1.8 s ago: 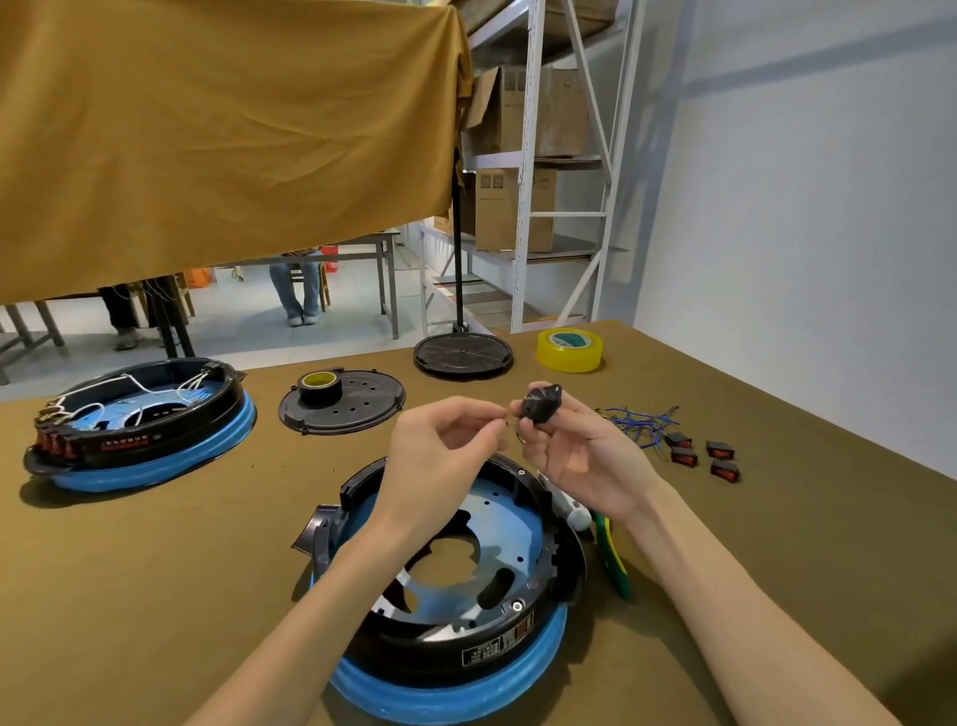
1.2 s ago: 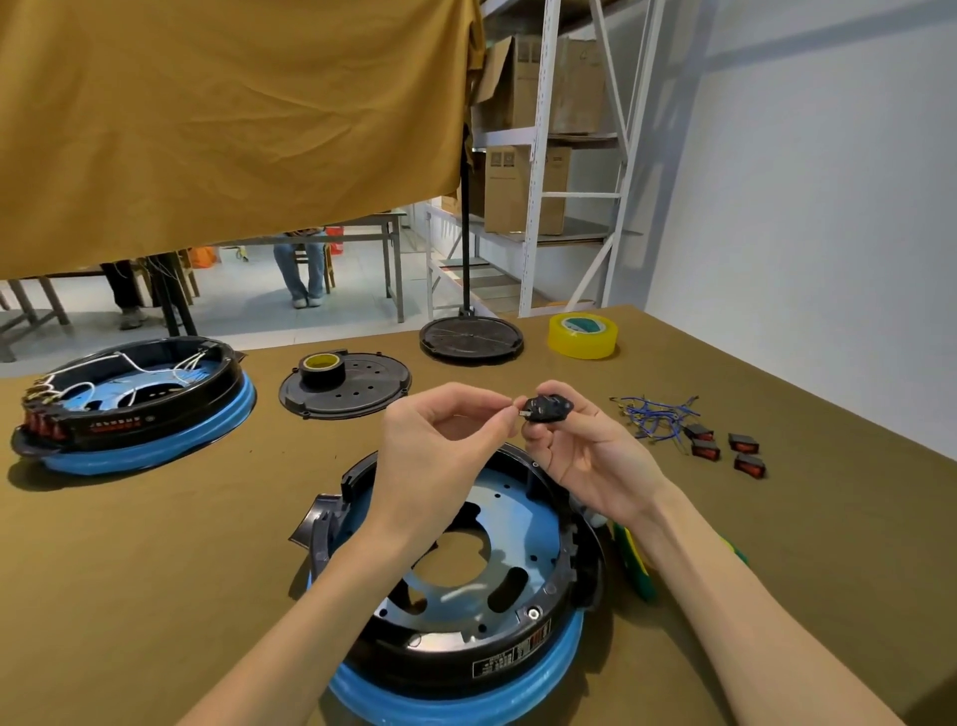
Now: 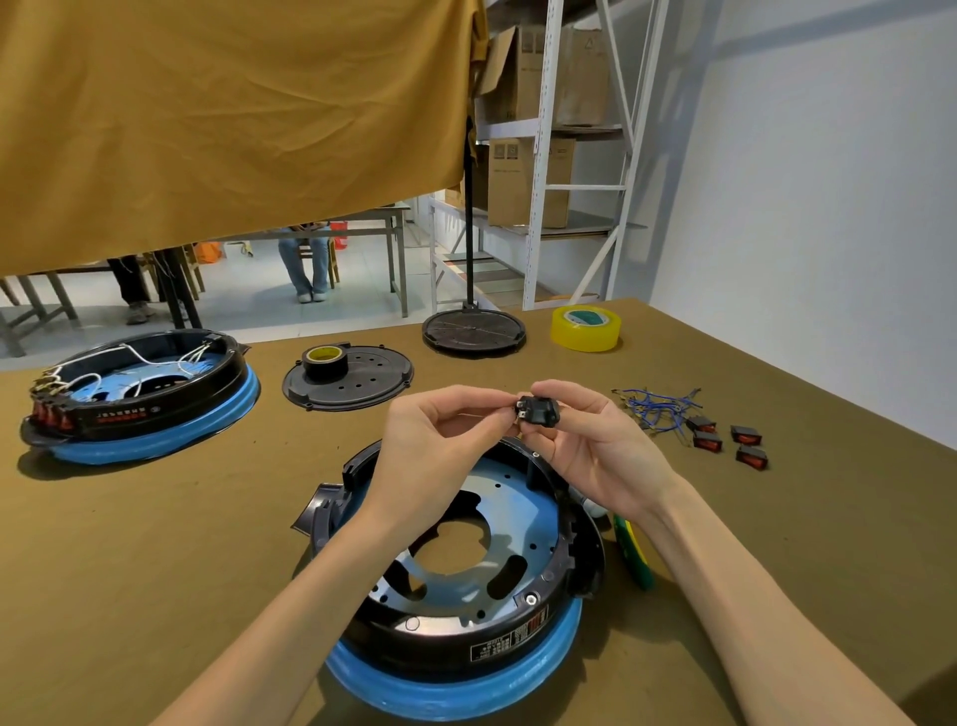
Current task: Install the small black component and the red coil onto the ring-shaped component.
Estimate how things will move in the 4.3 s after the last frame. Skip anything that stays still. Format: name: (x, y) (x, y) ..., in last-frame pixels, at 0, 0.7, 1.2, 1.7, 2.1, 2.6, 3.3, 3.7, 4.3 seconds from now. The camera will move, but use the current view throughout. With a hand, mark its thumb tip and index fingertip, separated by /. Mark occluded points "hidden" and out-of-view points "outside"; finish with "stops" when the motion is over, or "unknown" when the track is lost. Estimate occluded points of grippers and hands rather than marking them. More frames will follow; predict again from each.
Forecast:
black and blue ring-shaped housing: (453, 572) (453, 572) (453, 572) (453, 572) (452, 567) (465, 531) (471, 528) (445, 517) (454, 509)
small black socket component: (538, 410) (531, 437) (530, 447) (527, 429) (560, 394) (533, 409) (518, 397) (532, 430) (512, 489)
left hand: (507, 416)/(517, 397) (511, 443)/(524, 427) (510, 454)/(529, 442) (489, 427)/(507, 406) (412, 475)/(430, 457) (409, 449)/(418, 529) (473, 566)/(451, 569) (549, 538)/(520, 523) (503, 536)/(503, 457)
right hand: (531, 412)/(522, 386) (541, 434)/(518, 407) (541, 442)/(522, 421) (545, 419)/(521, 403) (568, 387)/(556, 376) (537, 408)/(537, 394) (525, 382)/(515, 380) (533, 444)/(536, 405) (502, 507)/(512, 448)

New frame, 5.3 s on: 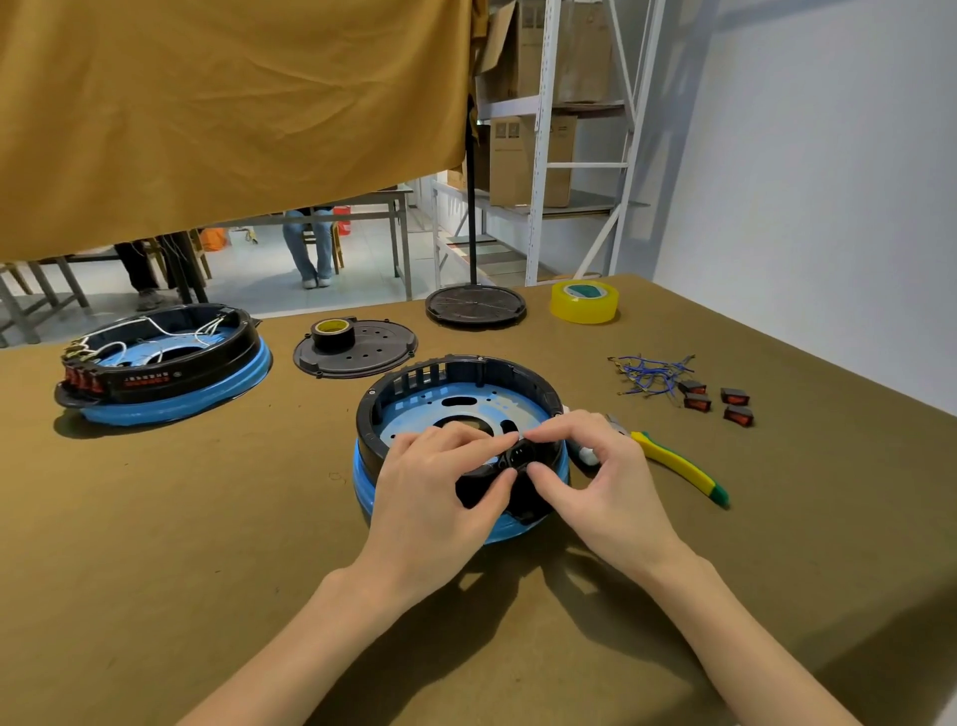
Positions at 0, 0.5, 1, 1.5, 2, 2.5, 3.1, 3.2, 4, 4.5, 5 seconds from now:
left hand: (508, 474)/(514, 428) (509, 473)/(509, 430) (506, 467)/(511, 426) (504, 458)/(513, 419) (508, 476)/(510, 423) (503, 475)/(505, 428) (512, 477)/(512, 448) (513, 478)/(503, 442) (507, 489)/(487, 455) (510, 478)/(499, 447) (512, 477)/(495, 455)
right hand: (533, 463)/(525, 431) (535, 461)/(523, 428) (528, 464)/(520, 429) (533, 457)/(523, 422) (540, 457)/(526, 425) (539, 451)/(522, 430) (532, 462)/(521, 445) (530, 462)/(521, 447) (506, 400)/(497, 385) (544, 388)/(539, 396) (501, 392)/(494, 389)

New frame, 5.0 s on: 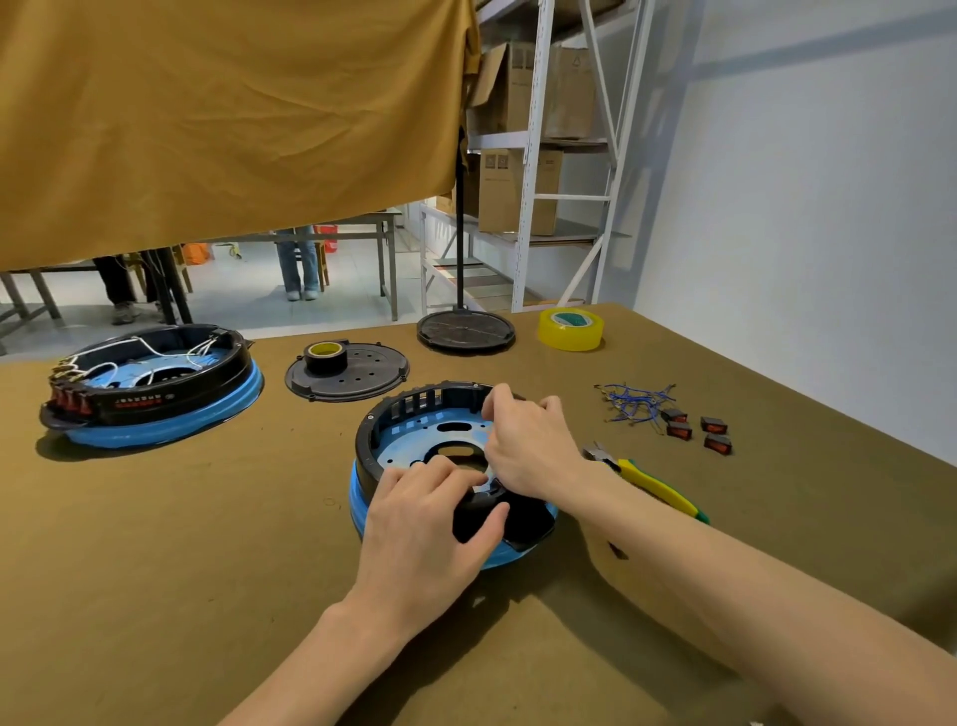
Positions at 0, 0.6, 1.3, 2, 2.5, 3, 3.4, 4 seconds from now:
black and blue ring-shaped housing: (455, 473) (456, 474) (458, 475) (461, 462) (462, 463) (469, 466) (461, 474) (433, 490)
red and black rocker switch: (679, 430) (679, 430) (679, 430) (671, 429) (666, 429) (602, 383) (508, 424) (485, 418)
left hand: (508, 505)/(490, 483) (503, 497)/(490, 473) (498, 498)/(491, 469) (500, 492)/(486, 477) (497, 495)/(480, 485) (524, 505)/(503, 486) (451, 473)/(448, 492) (509, 511)/(485, 517)
right hand: (495, 420)/(489, 416) (515, 486)/(490, 479) (503, 490)/(483, 480) (632, 423)/(621, 418) (673, 430)/(667, 418) (596, 393)/(594, 376) (504, 430)/(497, 408) (489, 429)/(480, 399)

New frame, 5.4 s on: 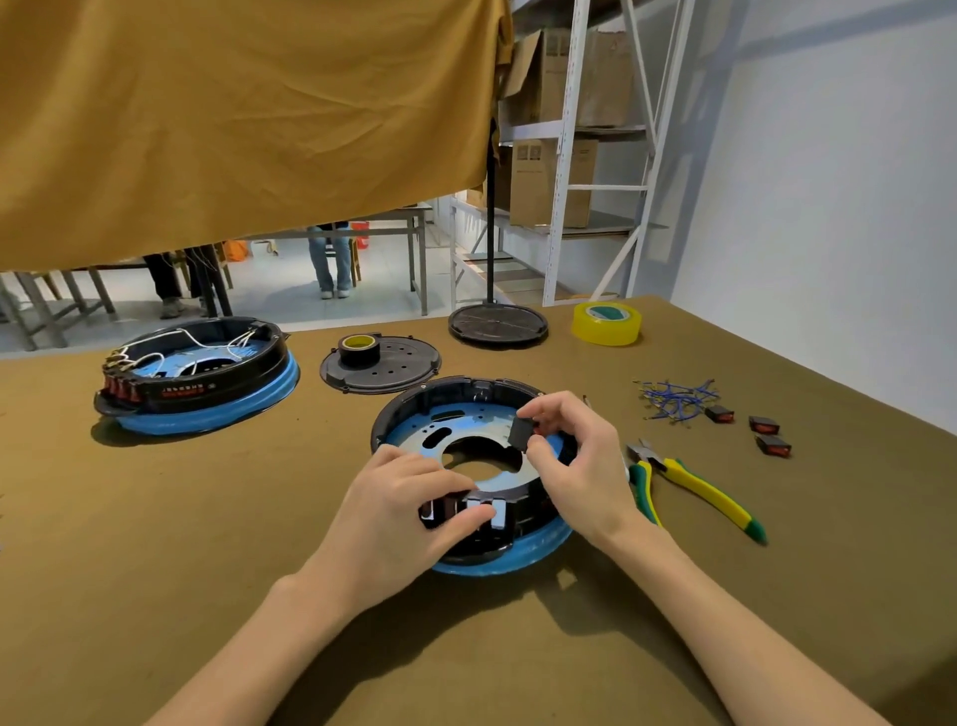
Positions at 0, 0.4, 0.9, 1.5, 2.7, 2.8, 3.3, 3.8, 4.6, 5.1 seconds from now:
black and blue ring-shaped housing: (476, 473) (454, 470) (457, 471) (458, 470) (477, 467) stops
red and black rocker switch: (522, 433) (515, 446) (495, 457) (500, 464) (530, 476) (534, 478) (544, 500) (554, 512) (548, 506) (548, 504)
left hand: (492, 504)/(482, 486) (507, 501)/(490, 471) (491, 480)/(483, 424) (494, 487)/(491, 443) (515, 494)/(516, 458) (514, 491)/(517, 468) (523, 503)/(526, 472) (521, 513)/(533, 477) (553, 485)/(541, 478) (548, 470)/(550, 480)
right hand: (532, 436)/(520, 415) (520, 446)/(510, 423) (517, 453)/(489, 424) (518, 447)/(492, 437) (526, 483)/(524, 460) (527, 494)/(529, 465) (530, 510)/(547, 506) (532, 511)/(557, 523) (538, 516)/(548, 506) (555, 514)/(552, 510)

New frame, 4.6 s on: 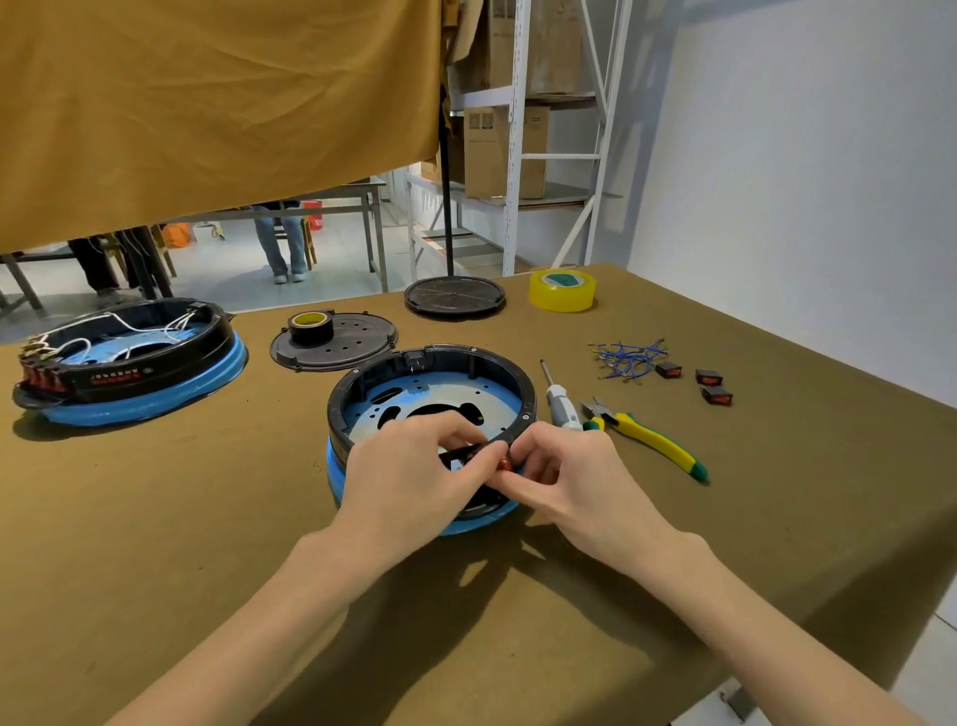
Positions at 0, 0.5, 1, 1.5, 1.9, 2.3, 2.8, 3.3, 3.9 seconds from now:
left hand: (504, 440)/(495, 437) (502, 429)/(505, 439) (506, 432)/(503, 452) (504, 432)/(471, 471) (510, 430)/(473, 461) (511, 427)/(483, 460) (509, 423)/(480, 456) (510, 424)/(486, 450) (509, 421)/(487, 448)
right hand: (493, 473)/(503, 463) (510, 470)/(507, 467) (511, 471)/(508, 469) (508, 469)/(506, 467) (510, 462)/(504, 457) (515, 460)/(503, 457) stops

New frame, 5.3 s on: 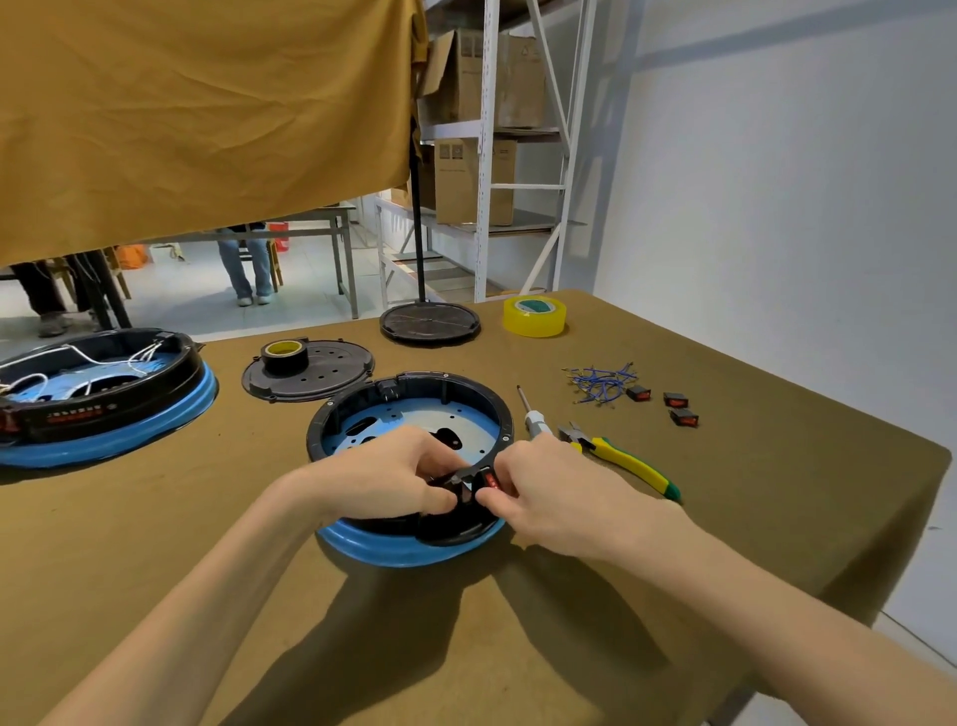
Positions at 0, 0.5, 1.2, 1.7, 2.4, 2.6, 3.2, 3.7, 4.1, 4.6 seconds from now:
left hand: (455, 496)/(484, 494) (463, 496)/(485, 486) (458, 498)/(490, 479) (507, 461)/(493, 480) (485, 460)/(500, 452) (484, 457)/(501, 459) (486, 458)/(499, 457) (483, 459)/(488, 438) (489, 459)/(479, 434) (483, 473)/(478, 434)
right hand: (474, 481)/(505, 499) (480, 485)/(488, 506) (483, 495)/(484, 502) (483, 487)/(480, 489) (472, 476)/(488, 478) (468, 483)/(488, 476) (485, 484)/(481, 448) (488, 484)/(490, 454) (490, 477)/(486, 452) (481, 460)/(488, 448)

